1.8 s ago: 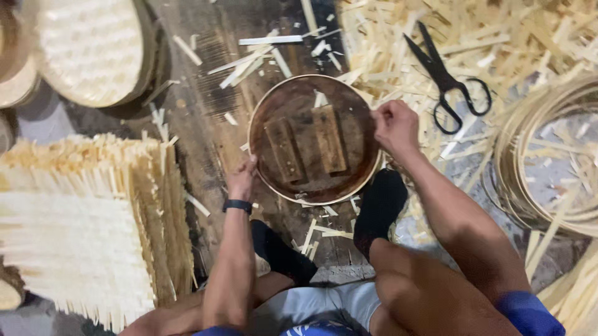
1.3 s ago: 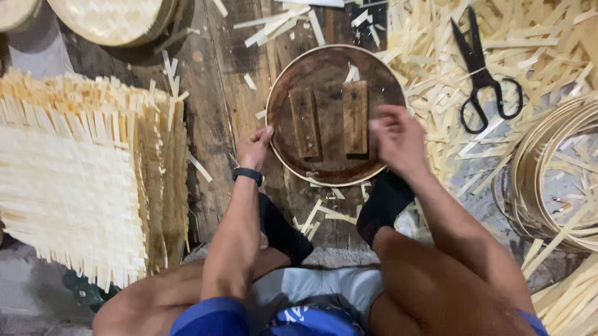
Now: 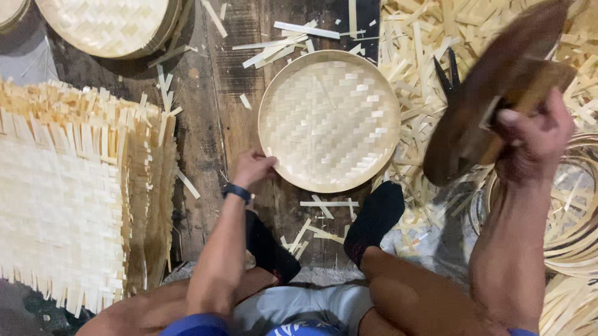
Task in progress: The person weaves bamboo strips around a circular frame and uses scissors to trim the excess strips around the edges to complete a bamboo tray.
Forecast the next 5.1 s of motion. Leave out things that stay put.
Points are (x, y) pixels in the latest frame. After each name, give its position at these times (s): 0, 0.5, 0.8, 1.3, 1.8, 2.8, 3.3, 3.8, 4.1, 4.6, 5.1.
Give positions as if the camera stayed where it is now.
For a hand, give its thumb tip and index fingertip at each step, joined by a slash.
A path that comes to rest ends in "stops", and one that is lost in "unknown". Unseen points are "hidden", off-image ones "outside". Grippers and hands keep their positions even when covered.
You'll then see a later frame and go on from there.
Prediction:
round dark wooden mold with two handles: (497, 89) (498, 85) (489, 80) (489, 80) (489, 80) (489, 80) (489, 80) (465, 88) (352, 108) (301, 114) (301, 114)
round woven bamboo tray: (329, 121) (318, 119) (318, 118) (316, 120) (315, 105) outside outside stops
pale square woven bamboo mat: (54, 213) (54, 213) (54, 213) (54, 213) (54, 213) (54, 213) (54, 213) (54, 213) (54, 213) (54, 213) (13, 200)
left hand: (273, 155)/(263, 149) (254, 129)/(250, 128) (253, 128)/(246, 127) (273, 144)/(261, 134) (305, 186)/(318, 166) (143, 24)/(143, 7) (176, 50)/(153, 15) (333, 124)/(321, 104) (269, 91)/(267, 86) (164, 134)/(125, 121) (97, 196)/(88, 199)
right hand: (512, 115)/(519, 90) (455, 116)/(480, 84) (406, 166)/(414, 155) (379, 188)/(379, 180) (376, 183)/(376, 178) (366, 174)/(365, 166) (418, 128)/(442, 114) (474, 109)/(487, 89) (444, 118)/(422, 100) (373, 133)/(372, 129) (354, 162)/(359, 156)

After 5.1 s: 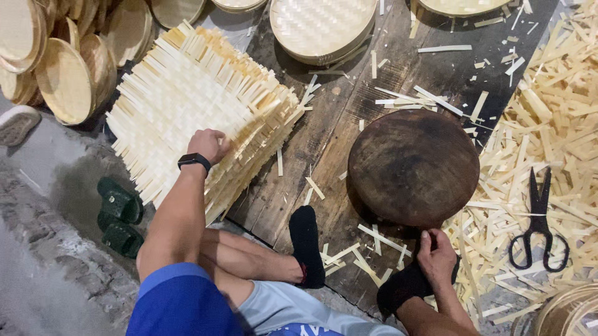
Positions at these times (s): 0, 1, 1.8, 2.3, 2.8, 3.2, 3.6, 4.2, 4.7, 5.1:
pale square woven bamboo mat: (182, 117) (431, 165) (447, 159) (453, 158) stops
left hand: (230, 146)/(220, 144) (408, 240)/(407, 207) (387, 185)/(367, 150) (396, 192)/(383, 155) (391, 226)/(419, 194) (390, 227)/(418, 194) (386, 227)/(410, 192) stops
right hand: (425, 233)/(430, 231) (488, 250)/(488, 250) (454, 217)/(487, 208) (457, 216)/(492, 207) (458, 215)/(494, 208) (458, 214)/(495, 206) (555, 274)/(596, 278) outside (591, 335)/outside outside

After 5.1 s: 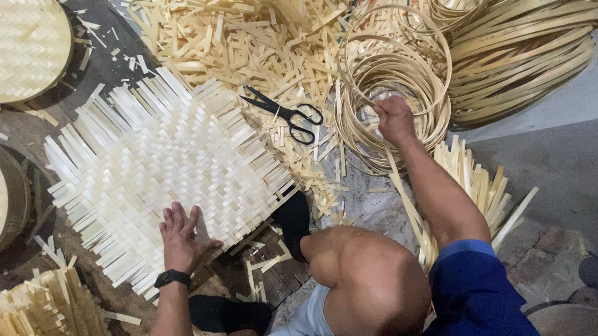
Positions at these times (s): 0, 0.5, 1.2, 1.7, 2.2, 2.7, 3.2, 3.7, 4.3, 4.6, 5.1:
thin bamboo hoop: (395, 61) (402, 54) (163, 146) (139, 153) (124, 153) (161, 175) (182, 176) (166, 174) (201, 173) stops
left hand: (221, 244)/(196, 207) (222, 244)/(196, 207) (32, 217)/(66, 202) (37, 236)/(64, 244) (27, 249)/(56, 255) (28, 231)/(55, 249) (79, 242)/(104, 243) (94, 250)/(108, 238) (155, 227)/(146, 223) (154, 225)/(144, 222) (161, 224)/(155, 222)
right hand: (376, 107)/(374, 111) (383, 108)/(391, 107) (217, 47)/(214, 73) (187, 80)/(207, 109) (212, 87)/(206, 124) (231, 98)/(255, 130) (225, 102)/(223, 126) (211, 124)/(213, 131) (237, 143)/(234, 132) (238, 141)/(238, 134) (240, 140)/(239, 136)

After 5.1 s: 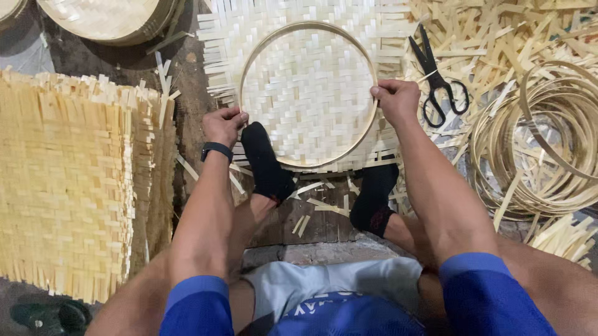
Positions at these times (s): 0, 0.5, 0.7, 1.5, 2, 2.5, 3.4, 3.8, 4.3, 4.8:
pale square woven bamboo mat: (306, 82) (306, 82) (306, 82) (306, 82) (316, 58) (314, 88) (305, 92) (298, 101) (305, 62) (320, 175)
thin bamboo hoop: (308, 95) (307, 97) (309, 97) (318, 96) (314, 103) (310, 109) (305, 96) (298, 104) (304, 65) (320, 118)
left hand: (245, 115)/(240, 110) (243, 116)/(237, 111) (244, 114)/(239, 108) (299, 21)/(301, 19) (304, 22)/(297, 42) (294, 28)/(290, 44) (213, 99)/(223, 110) (223, 109)/(225, 111) (184, 97)/(204, 98) (232, 111)/(240, 108)
right hand: (374, 89)/(375, 83) (374, 91)/(375, 87) (372, 93)/(376, 86) (308, 95)/(310, 74) (347, 20)/(347, 26) (361, 41)/(356, 58) (432, 49)/(442, 57) (377, 109)/(387, 104) (408, 79)/(397, 85) (427, 102)/(412, 108)

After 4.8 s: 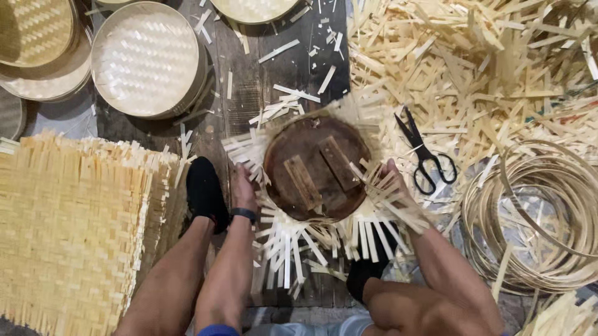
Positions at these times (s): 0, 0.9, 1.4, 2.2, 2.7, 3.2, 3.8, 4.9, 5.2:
bunch of long bamboo strips: hidden hidden hidden hidden (327, 199) (337, 196) (481, 200) (455, 173) (459, 178)
single thin bamboo strip: hidden hidden hidden hidden hidden hidden hidden (234, 232) (171, 256)
left hand: (238, 163)/(245, 159) (332, 197)/(292, 159) (331, 196)/(291, 159) (327, 194)/(288, 157) (324, 193)/(285, 157) (324, 195)/(284, 157) (320, 194)/(280, 156) (249, 237)/(244, 236) (144, 233)/(153, 228)
right hand: (413, 160)/(400, 164) (422, 72)/(417, 78) (407, 211)/(418, 197) (418, 218)/(413, 218) (390, 234)/(395, 223) (400, 229)/(407, 247) (432, 216)/(430, 217) (432, 191)/(423, 204) (442, 195)/(429, 206)

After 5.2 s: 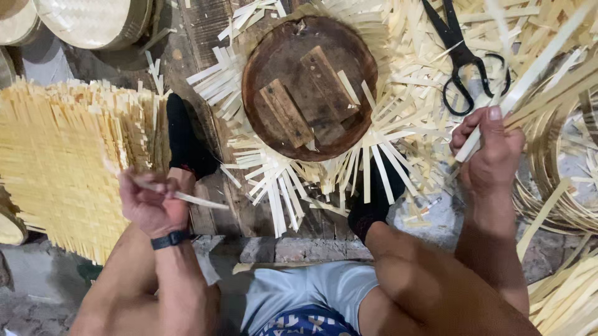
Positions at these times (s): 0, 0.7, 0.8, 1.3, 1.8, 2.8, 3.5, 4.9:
pale square woven bamboo mat: (316, 171) (316, 171) (316, 171) (316, 171) (316, 171) (316, 171) (316, 171) (311, 159)
bunch of long bamboo strips: (528, 79) (484, 70) (488, 73) (286, 117) (554, 266) (512, 322) hidden hidden
single thin bamboo strip: (178, 194) (215, 208) (158, 204) (367, 109) hidden hidden hidden hidden
black scissors: (461, 54) (461, 54) (461, 54) (461, 54) (461, 54) (461, 54) (445, 67) (409, 53)
left hand: (145, 174)/(154, 168) (198, 185)/(209, 185) (89, 192)/(102, 187) (359, 154)/(379, 140) (403, 178)/(399, 155) (313, 150)/(311, 142) (343, 103)/(287, 84) (308, 134)/(330, 106)
right hand: (493, 107)/(471, 125) (435, 126)/(422, 127) (439, 128)/(426, 127) (358, 183)/(377, 160) outside (519, 286)/(544, 274) (440, 109)/(460, 89) (422, 80)/(446, 76)

